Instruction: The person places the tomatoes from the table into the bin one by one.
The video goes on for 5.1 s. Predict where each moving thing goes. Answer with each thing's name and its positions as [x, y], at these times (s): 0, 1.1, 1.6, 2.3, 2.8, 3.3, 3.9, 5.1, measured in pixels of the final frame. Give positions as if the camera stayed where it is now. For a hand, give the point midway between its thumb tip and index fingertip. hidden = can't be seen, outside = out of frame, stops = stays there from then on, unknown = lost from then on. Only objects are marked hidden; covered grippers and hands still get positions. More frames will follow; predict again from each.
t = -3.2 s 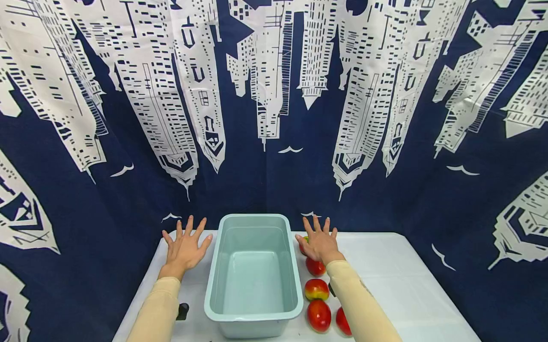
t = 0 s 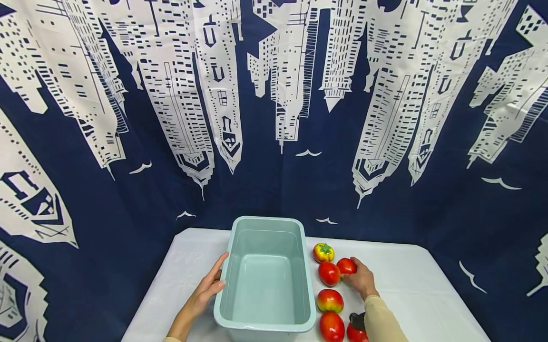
red and yellow tomato: [346, 269] [353, 262] [352, 252] [329, 235] [311, 226] [289, 215] [268, 219] [260, 258]
right hand: [354, 267] [361, 263] [358, 251] [336, 233] [317, 225] [294, 214] [270, 217] [266, 221]

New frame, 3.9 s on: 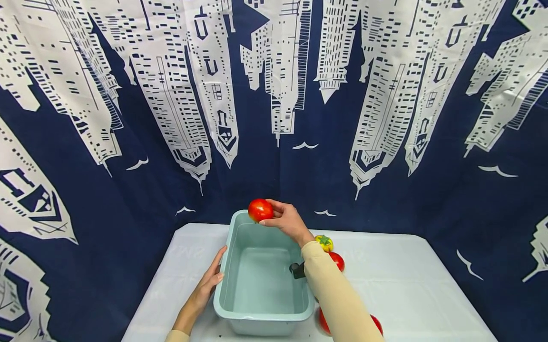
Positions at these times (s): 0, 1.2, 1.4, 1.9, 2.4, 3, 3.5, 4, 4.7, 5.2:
red and yellow tomato: [260, 211] [246, 246] stops
right hand: [267, 211] [264, 215] [266, 213] [271, 208] [299, 201] [325, 216] [340, 235] [343, 251] [344, 259] [345, 256]

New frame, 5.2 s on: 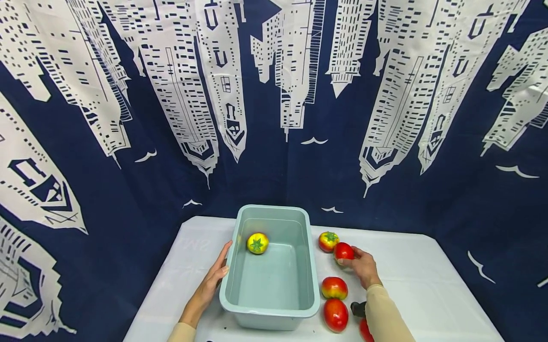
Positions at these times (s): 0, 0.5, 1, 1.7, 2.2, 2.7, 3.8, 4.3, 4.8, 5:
red tomato: [344, 254] [345, 245] [345, 229] [321, 207] [298, 203] [284, 211] [282, 213] [278, 258] stops
right hand: [352, 254] [354, 244] [353, 229] [331, 208] [306, 203] [291, 210] [291, 212] [291, 212] [292, 211] [298, 207]

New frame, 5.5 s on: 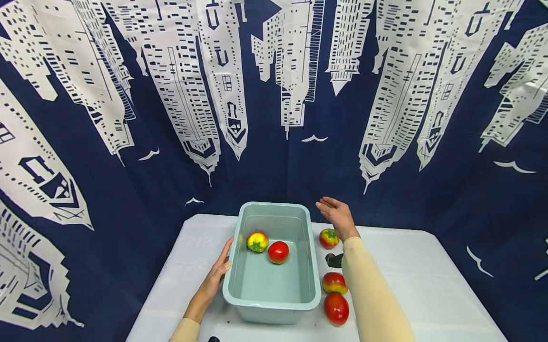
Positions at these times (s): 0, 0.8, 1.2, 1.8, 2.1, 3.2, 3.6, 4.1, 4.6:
red and yellow tomato: [329, 238] [329, 238] [330, 238] [327, 237] [331, 235] [320, 200] [306, 198] [282, 203] [268, 212]
right hand: [325, 201] [344, 227] [341, 237] [338, 237] [341, 235] [328, 200] [313, 197] [289, 202] [278, 208]

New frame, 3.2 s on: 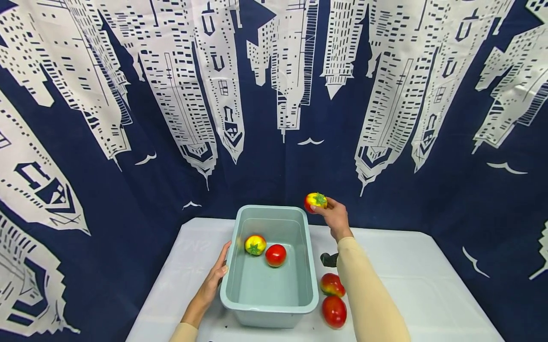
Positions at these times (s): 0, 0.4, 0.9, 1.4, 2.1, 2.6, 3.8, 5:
red and yellow tomato: [315, 202] [302, 200] [278, 205] [267, 213] [259, 301] stops
right hand: [325, 202] [310, 199] [286, 205] [275, 211] [268, 212] [278, 210] [340, 241] [341, 282]

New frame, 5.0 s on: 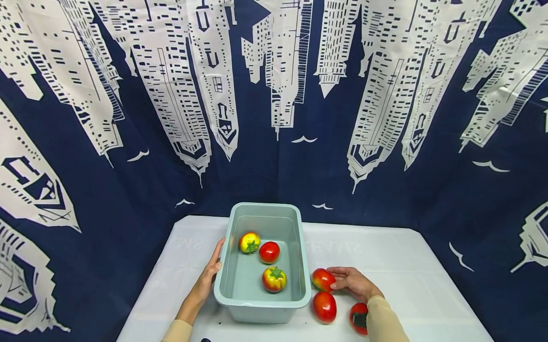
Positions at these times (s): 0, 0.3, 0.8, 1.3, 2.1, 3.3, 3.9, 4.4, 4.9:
red and yellow tomato: [324, 280] [322, 280] [323, 263] [322, 230] [274, 213] [246, 265] stops
right hand: [334, 278] [333, 277] [335, 260] [335, 229] [284, 212] [271, 226] [285, 217] [316, 224] [331, 251]

